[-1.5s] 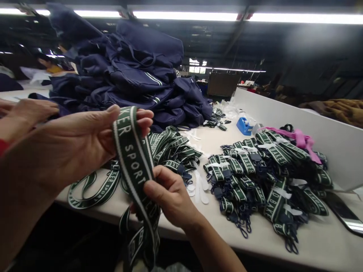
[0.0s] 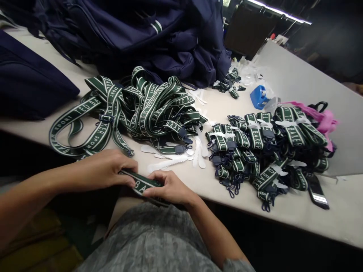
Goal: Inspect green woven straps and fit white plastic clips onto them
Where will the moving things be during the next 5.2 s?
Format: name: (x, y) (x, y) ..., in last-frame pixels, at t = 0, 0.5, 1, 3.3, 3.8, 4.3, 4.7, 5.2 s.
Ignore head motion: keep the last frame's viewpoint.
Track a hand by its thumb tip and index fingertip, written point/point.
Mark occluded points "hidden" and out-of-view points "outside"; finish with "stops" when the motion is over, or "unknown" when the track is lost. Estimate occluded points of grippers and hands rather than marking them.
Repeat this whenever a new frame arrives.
green woven lettered strap: (142, 184) (135, 166) (158, 163) hidden (166, 152) (198, 170) (180, 168) (181, 169)
white plastic clip strip: hidden hidden hidden (207, 129) (207, 150) (185, 159) (191, 166) (194, 168)
left hand: (135, 181)/(129, 181) (124, 169)/(135, 157) (163, 178)/(157, 167) unknown
right hand: (141, 194)/(143, 186) (149, 170)/(146, 163) (162, 156)/(164, 148) (203, 136)/(206, 139) (203, 144)/(202, 148) (188, 155)/(189, 158) (190, 161)/(193, 166) (195, 166)/(195, 171)

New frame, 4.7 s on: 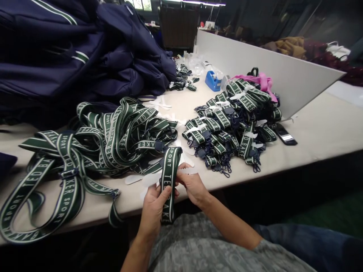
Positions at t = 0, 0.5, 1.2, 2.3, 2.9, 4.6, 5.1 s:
green woven lettered strap: (169, 181) (170, 181) (162, 198) (180, 229) (181, 227) (175, 177) (174, 176)
white plastic clip strip: (177, 174) (180, 175) (159, 186) (175, 205) (176, 205) hidden hidden
left hand: (171, 185)/(171, 182) (173, 185)/(171, 179) (166, 193)/(164, 187) (173, 210)/(177, 212) (174, 214)/(179, 210) unknown
right hand: (173, 171)/(180, 173) (180, 172)/(183, 176) (173, 206)/(167, 189) (175, 207)/(178, 211) (176, 209)/(180, 214) (237, 196)/(237, 192) (234, 167)/(227, 167)

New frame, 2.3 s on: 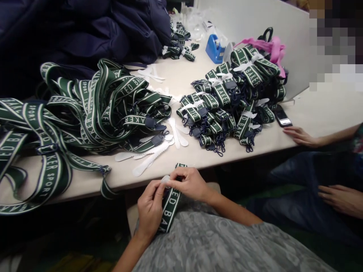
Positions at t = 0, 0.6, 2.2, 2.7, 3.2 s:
green woven lettered strap: (171, 201) (173, 199) (164, 153) (163, 152) (166, 175)
white plastic clip strip: (166, 181) (167, 181) hidden hidden (155, 163)
right hand: (167, 183)/(170, 186) (168, 184)/(172, 188) (231, 173)/(230, 170) (231, 143)/(223, 144) (162, 161)/(169, 169)

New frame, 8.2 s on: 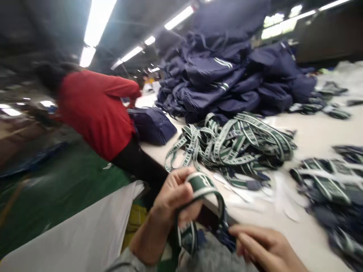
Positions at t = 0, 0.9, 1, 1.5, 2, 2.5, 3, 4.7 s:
green woven lettered strap: (203, 193) (201, 166) (197, 164) (197, 182) (199, 178) (199, 184) (197, 185) (182, 158)
left hand: (186, 189)/(195, 194) (197, 155)/(198, 136) (197, 154)/(198, 136) (193, 179)/(206, 163) (190, 141)/(198, 139) (183, 147)/(189, 144) (188, 158)/(192, 153) (161, 132)/(167, 131)
right hand: (233, 236)/(227, 227) (207, 214)/(200, 207) (203, 208)/(194, 211) (211, 201)/(206, 190) (206, 178)/(188, 185) (213, 186)/(197, 199) (206, 214)/(205, 218) (214, 197)/(205, 206)

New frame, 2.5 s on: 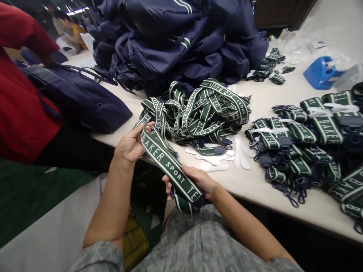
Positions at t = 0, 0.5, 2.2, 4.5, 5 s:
green woven lettered strap: (169, 166) (167, 167) (138, 142) (159, 174) (206, 173)
left hand: (143, 127)/(151, 122) (152, 140)/(156, 133) (96, 109)/(105, 105) (150, 146)/(167, 142) unknown
right hand: (182, 165)/(167, 183) (179, 193)/(179, 196) (185, 176)/(177, 186) unknown

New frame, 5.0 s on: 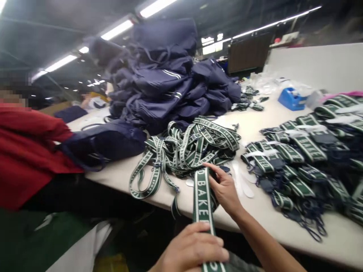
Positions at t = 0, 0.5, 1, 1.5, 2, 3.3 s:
green woven lettered strap: (203, 208) (204, 199) (212, 212) (213, 202) (221, 199) (202, 195)
right hand: (203, 175)/(202, 166) (212, 180)/(209, 174) (218, 186)/(215, 183) (217, 184)/(220, 189) (225, 181)/(226, 184) (252, 179)/(247, 176)

